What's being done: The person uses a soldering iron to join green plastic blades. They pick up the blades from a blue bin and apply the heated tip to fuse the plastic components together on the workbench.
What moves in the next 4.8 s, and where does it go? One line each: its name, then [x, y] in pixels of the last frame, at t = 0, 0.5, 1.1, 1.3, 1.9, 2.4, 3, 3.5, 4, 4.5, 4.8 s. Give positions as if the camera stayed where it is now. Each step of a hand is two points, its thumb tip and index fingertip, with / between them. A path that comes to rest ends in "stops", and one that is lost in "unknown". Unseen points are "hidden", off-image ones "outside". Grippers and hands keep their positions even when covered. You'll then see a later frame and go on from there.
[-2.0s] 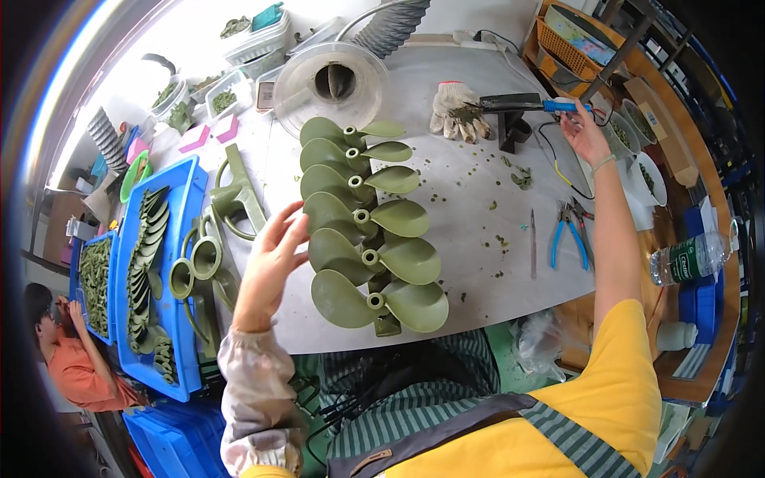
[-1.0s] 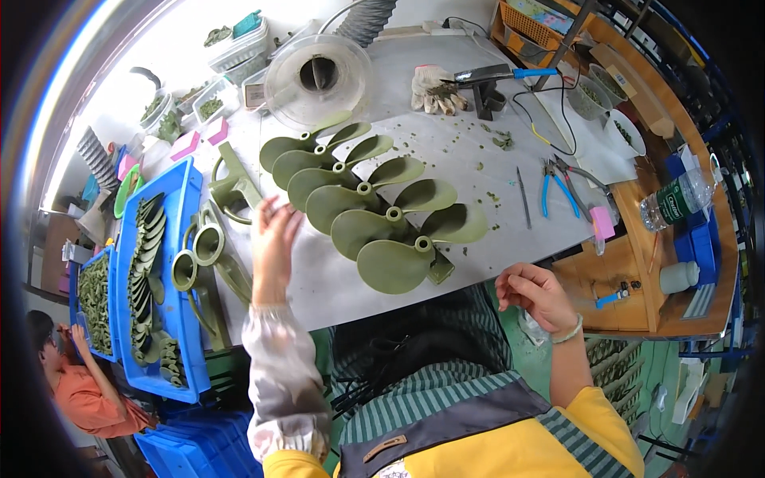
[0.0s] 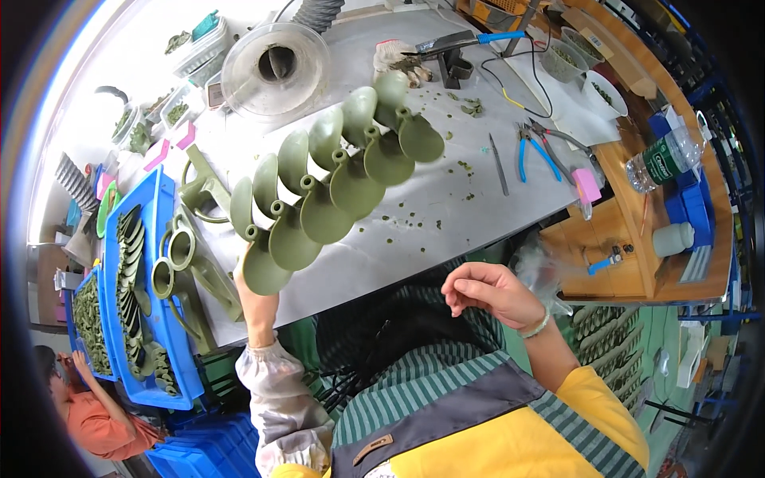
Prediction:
green multi-blade assembly: [332, 182] [339, 159] [373, 189] [383, 172] [615, 341] [570, 397] [557, 375] [556, 375] [556, 375] hidden hidden
left hand: [280, 259]/[268, 236] [290, 226]/[282, 224] [355, 309]/[349, 280] [308, 305]/[305, 284] [414, 270]/[423, 257] [435, 249]/[447, 203] [470, 254]/[494, 209] [461, 245]/[488, 199] [415, 232]/[441, 187] [376, 321]/[379, 295] [265, 287]/[244, 268]
right hand: [463, 284]/[448, 290] [421, 296]/[408, 303] [362, 282]/[364, 258] [404, 259]/[409, 240] [531, 412]/[546, 403] [531, 404]/[531, 405] [523, 379]/[523, 382] [495, 376]/[494, 384] [467, 371]/[462, 370] [506, 334]/[503, 337] [537, 304]/[535, 303]

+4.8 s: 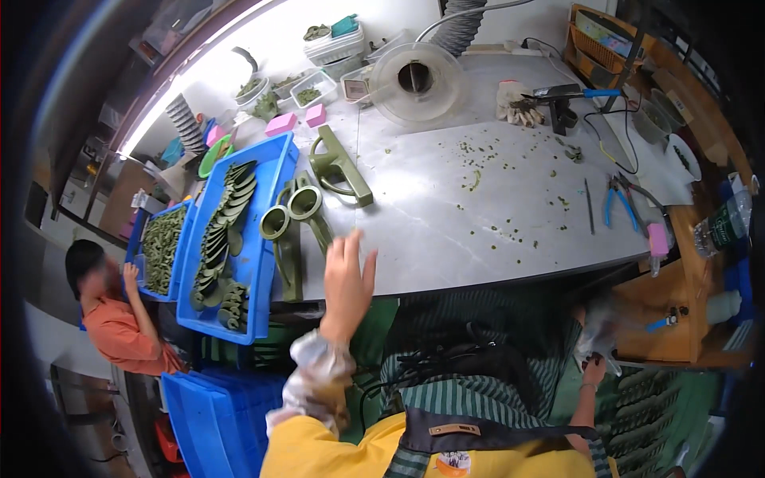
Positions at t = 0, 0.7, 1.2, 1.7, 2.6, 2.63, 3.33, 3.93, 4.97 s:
long green plastic base frame: [342, 165] [371, 163] [461, 171] [480, 180] [476, 177] [478, 177] [475, 170] [478, 179] [478, 179]
bunch of green plastic blades: [234, 307] [234, 307] [234, 307] [234, 307] [233, 290] [235, 286] [250, 241] [383, 196] [380, 202]
left hand: [381, 254]/[369, 231] [384, 197]/[366, 179] [459, 273]/[455, 229] [224, 309]/[214, 281] [252, 300]/[255, 266] [251, 295]/[255, 264] [222, 241]/[213, 226] [371, 195]/[357, 186] [362, 228]/[348, 207]
right hand: [595, 357]/[593, 356] [510, 266]/[507, 252] [475, 227]/[485, 203] [509, 234]/[512, 194] [508, 227]/[516, 191] [508, 227]/[516, 191] [491, 229]/[508, 194] [541, 194]/[539, 182] [616, 84]/[609, 84]

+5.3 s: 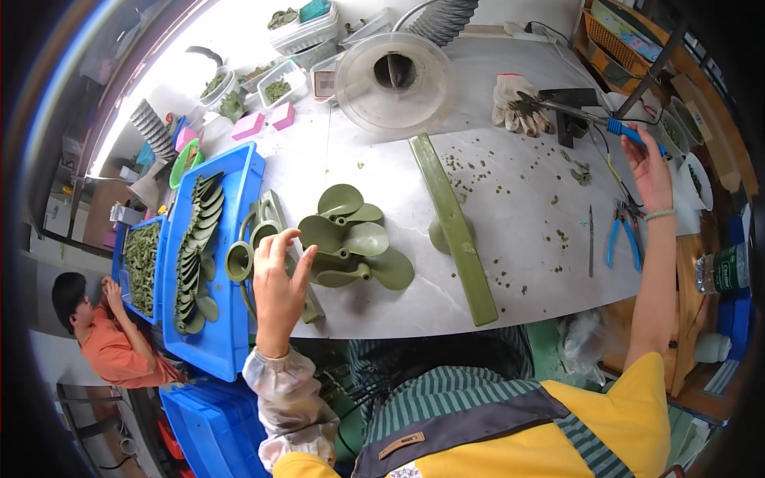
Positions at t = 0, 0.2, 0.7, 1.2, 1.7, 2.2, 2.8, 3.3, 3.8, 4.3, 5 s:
blue-handled soldering iron: [601, 122] [607, 126] [606, 129] [623, 163] [561, 196] [511, 176] [503, 173] [501, 175] [501, 174] [501, 174] [505, 169]
green two-leaf plastic blade: [363, 272] [363, 272] [352, 263] [410, 135] [408, 129] stops
left hand: [315, 256]/[299, 236] [344, 297]/[319, 260] [314, 270]/[318, 256] [372, 142]/[376, 134] [371, 131]/[371, 123] stops
right hand: [643, 133]/[633, 127] [647, 140]/[637, 133] [648, 148]/[636, 143] [669, 187]/[655, 177] [623, 216]/[606, 206] [563, 189]/[547, 182] [553, 183]/[534, 176] [550, 185]/[532, 178] unknown

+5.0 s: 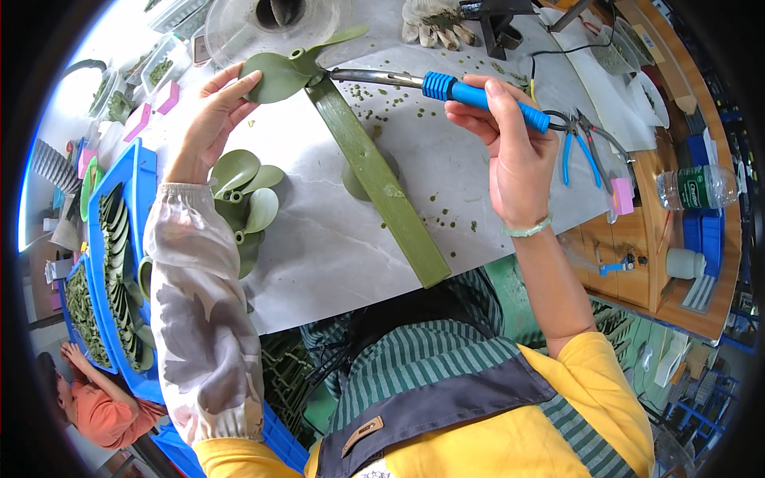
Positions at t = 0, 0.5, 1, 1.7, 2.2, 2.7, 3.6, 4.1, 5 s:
blue-handled soldering iron: [428, 84] [424, 87] [427, 84] [431, 79] [427, 82] [426, 84] [425, 88] [428, 82] [462, 82]

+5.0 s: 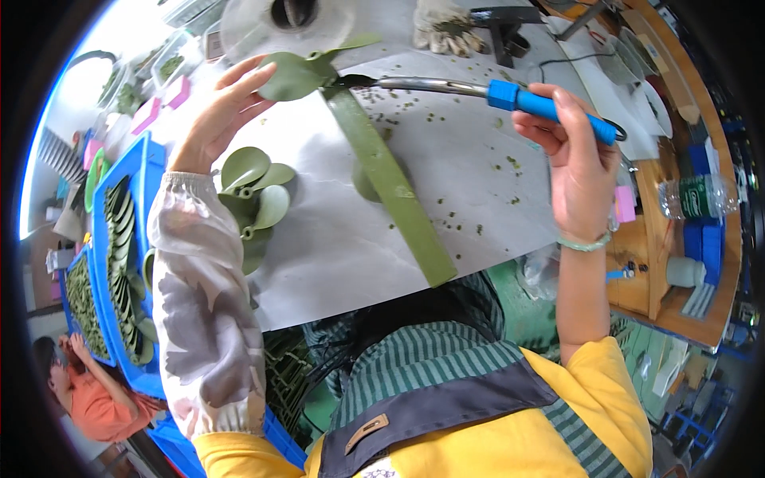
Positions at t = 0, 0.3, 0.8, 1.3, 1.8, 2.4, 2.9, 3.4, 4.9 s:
blue-handled soldering iron: [483, 91] [497, 105] [506, 117] [519, 140] [514, 151] [484, 130] [479, 124] [476, 130] hidden
green two-leaf plastic blade: hidden [255, 217] [235, 184] [284, 121] [339, 83] [332, 76] stops
left hand: [264, 67]/[269, 62] [194, 174]/[188, 155] [205, 189]/[201, 177] [226, 146]/[231, 123] [289, 97]/[292, 86] [282, 92]/[283, 83] stops
right hand: [574, 101]/[548, 91] [589, 118]/[563, 107] [597, 134]/[570, 122] [604, 158]/[577, 145] [600, 169]/[572, 156] [557, 142]/[530, 133] [549, 137]/[520, 128] [546, 141]/[518, 132] unknown

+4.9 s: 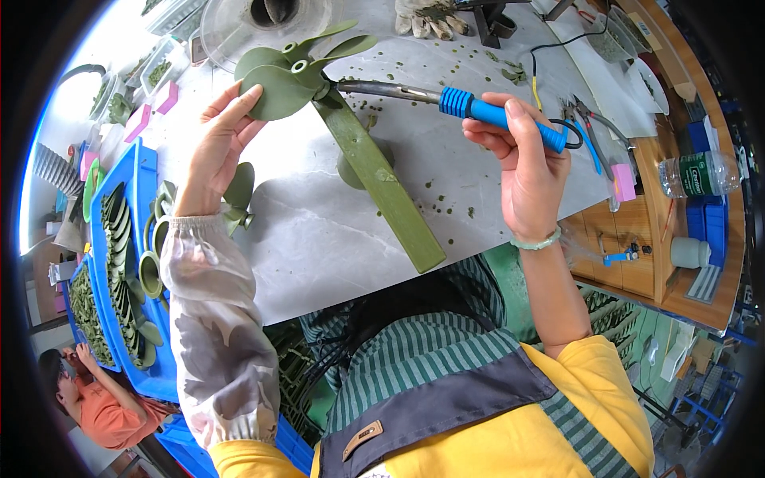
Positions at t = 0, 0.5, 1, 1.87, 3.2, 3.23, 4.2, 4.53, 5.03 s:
blue-handled soldering iron: hidden hidden [444, 100] [443, 105] [492, 114] [490, 114] [510, 131] [509, 134] [518, 159]
green two-leaf plastic blade: hidden hidden hidden hidden [197, 205] [197, 205] [220, 203] [180, 186] [305, 122]
left hand: [253, 92]/[258, 82] [253, 93]/[257, 82] [252, 92]/[258, 81] [253, 91]/[259, 81] [225, 106]/[232, 94] [216, 113]/[222, 100] [198, 189]/[202, 162] [147, 192]/[148, 178] [243, 144]/[248, 126]

